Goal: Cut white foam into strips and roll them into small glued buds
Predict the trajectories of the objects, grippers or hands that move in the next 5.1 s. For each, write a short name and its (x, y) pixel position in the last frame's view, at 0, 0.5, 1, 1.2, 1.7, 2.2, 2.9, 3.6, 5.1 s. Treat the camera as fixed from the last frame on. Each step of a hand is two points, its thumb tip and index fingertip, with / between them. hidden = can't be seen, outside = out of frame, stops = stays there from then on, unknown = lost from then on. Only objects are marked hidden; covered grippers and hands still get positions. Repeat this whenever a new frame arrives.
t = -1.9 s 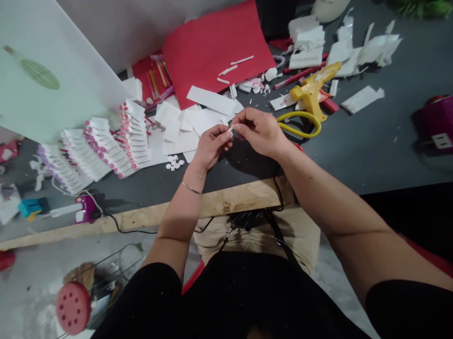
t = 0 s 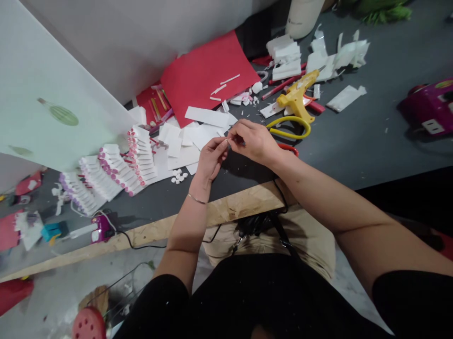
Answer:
small rolled white foam bud: (226, 139) (223, 138) (212, 135) (210, 135) (212, 134) (226, 145) (201, 137) (206, 137) (207, 137)
yellow hot glue gun: (295, 96) (295, 96) (294, 96) (289, 93) (289, 95) outside (227, 150) (229, 148) (233, 146)
left hand: (231, 139)/(226, 143) (227, 135)/(222, 141) (211, 131)/(211, 135) (210, 131)/(210, 134) (212, 129)/(211, 133) (228, 141)/(227, 144) (200, 138)/(204, 131) (204, 137)/(208, 132) (204, 138)/(209, 136)
right hand: (229, 141)/(227, 143) (235, 129)/(238, 131) (290, 113)/(311, 94) (312, 88)/(311, 69) (289, 115)/(299, 99) (382, 63)/(393, 28) (219, 160)/(233, 152) (219, 159)/(236, 152) (222, 156)/(237, 149)

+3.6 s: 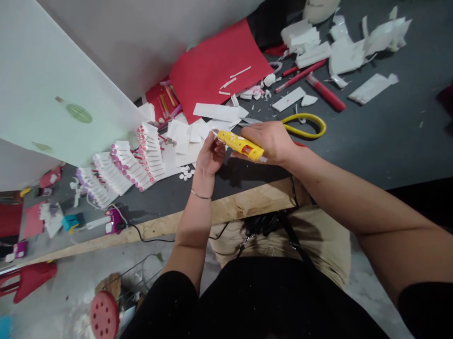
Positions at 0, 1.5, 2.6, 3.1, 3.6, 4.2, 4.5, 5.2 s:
small rolled white foam bud: (214, 133) (216, 133) (217, 134) (226, 136) (236, 140) stops
yellow hot glue gun: (239, 144) (243, 141) (251, 124) (277, 107) (281, 107) stops
left hand: (212, 133)/(216, 127) (212, 133)/(217, 131) (213, 132)/(217, 133) (225, 132)/(226, 138) (240, 134)/(231, 147) (230, 132)/(232, 136) (230, 130)/(235, 138) (232, 128)/(234, 142)
right hand: (228, 155)/(245, 148) (230, 152)/(247, 145) (237, 134)/(255, 127) (266, 115)/(271, 103) (239, 135)/(236, 137) (233, 138)/(233, 141) (234, 136)/(235, 137) (235, 138)/(232, 138)

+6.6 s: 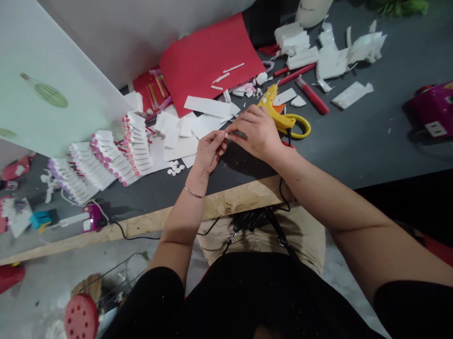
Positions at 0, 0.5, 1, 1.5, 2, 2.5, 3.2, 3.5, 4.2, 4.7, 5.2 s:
small rolled white foam bud: (226, 135) (227, 135) (228, 135) (226, 136) (219, 129) (177, 150) (177, 162) (177, 162) hidden hidden hidden
left hand: (226, 130)/(224, 141) (227, 128)/(225, 140) (228, 129)/(228, 139) (225, 127)/(227, 140) (217, 127)/(219, 126) (181, 148)/(176, 148) (179, 166)/(181, 161) (179, 165)/(180, 160) (183, 156)/(184, 158) (219, 121)/(221, 122) (211, 103)/(210, 108)
right hand: (224, 134)/(224, 134) (224, 136)/(224, 135) (226, 137)/(220, 133) (225, 137)/(220, 134) (230, 133)/(223, 120) (236, 120)/(228, 112) (249, 107)/(239, 100) (248, 107)/(239, 102) (258, 95)/(247, 95) (252, 124)/(250, 124) (259, 117)/(249, 120)

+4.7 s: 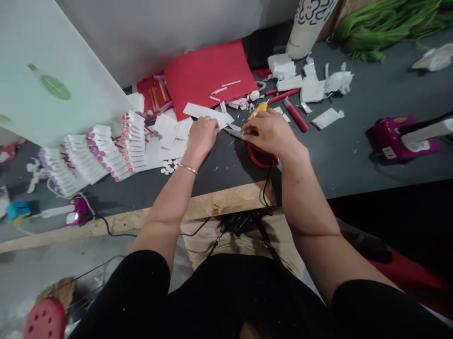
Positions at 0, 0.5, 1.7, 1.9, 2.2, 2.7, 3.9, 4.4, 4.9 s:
long white foam strip: (205, 113) (212, 116) (223, 146) (222, 157) (213, 167) (217, 187) (214, 183) stops
left hand: (214, 128)/(216, 129) (208, 112)/(208, 116) (220, 152)/(216, 155) (213, 160)/(209, 162) (200, 172)/(203, 173) (205, 191)/(207, 193) (200, 189)/(197, 195) (198, 189)/(196, 191) (243, 200)/(239, 177)
right hand: (244, 134)/(242, 134) (250, 129)/(242, 130) (235, 133)/(244, 136) (234, 151)/(241, 150) (231, 160)/(233, 161) (242, 180)/(241, 184) (241, 174)/(247, 177) (243, 175)/(246, 171) (242, 171)/(242, 165)

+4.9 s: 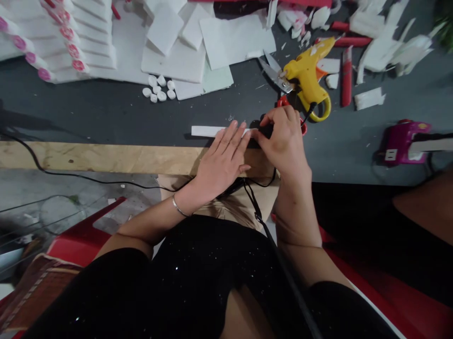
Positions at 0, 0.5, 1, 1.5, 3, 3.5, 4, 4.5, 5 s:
long white foam strip: (222, 132) (224, 136) (225, 136) (223, 137) (215, 124) (215, 126) stops
left hand: (247, 164)/(249, 136) (240, 166)/(242, 137) (231, 168)/(234, 140) (210, 170)/(207, 145) (190, 122)/(191, 123) (191, 121)/(192, 124) (187, 126)/(191, 127) (185, 125)/(191, 126) (183, 126)/(191, 126)
right hand: (253, 130)/(256, 122) (239, 156)/(233, 136) (225, 169)/(231, 136) (222, 168)/(229, 136) (236, 129)/(233, 127) (242, 128)/(236, 130) (245, 128)/(234, 132) stops

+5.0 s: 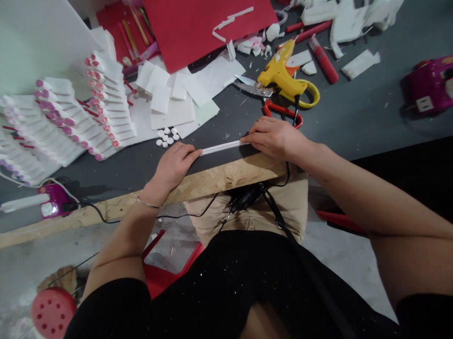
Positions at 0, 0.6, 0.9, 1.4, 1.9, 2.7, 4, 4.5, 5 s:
long white foam strip: (221, 147) (220, 147) (219, 148) (220, 147) (223, 146) (228, 146) (213, 149) (230, 143) (231, 142)
left hand: (193, 156)/(200, 153) (192, 159)/(200, 154) (190, 160)/(196, 156) (205, 166)/(198, 161) (211, 170)/(208, 148) (235, 167)/(226, 147) (197, 161)/(198, 151) (217, 143)/(221, 145) (217, 144)/(219, 144)
right hand: (247, 140)/(238, 145) (252, 144)/(239, 144) (252, 145)/(240, 144) (249, 148)/(240, 142) (244, 157)/(231, 143) (247, 158)/(233, 142) (230, 171)/(231, 144) (240, 151)/(234, 137) (242, 137)/(241, 136)

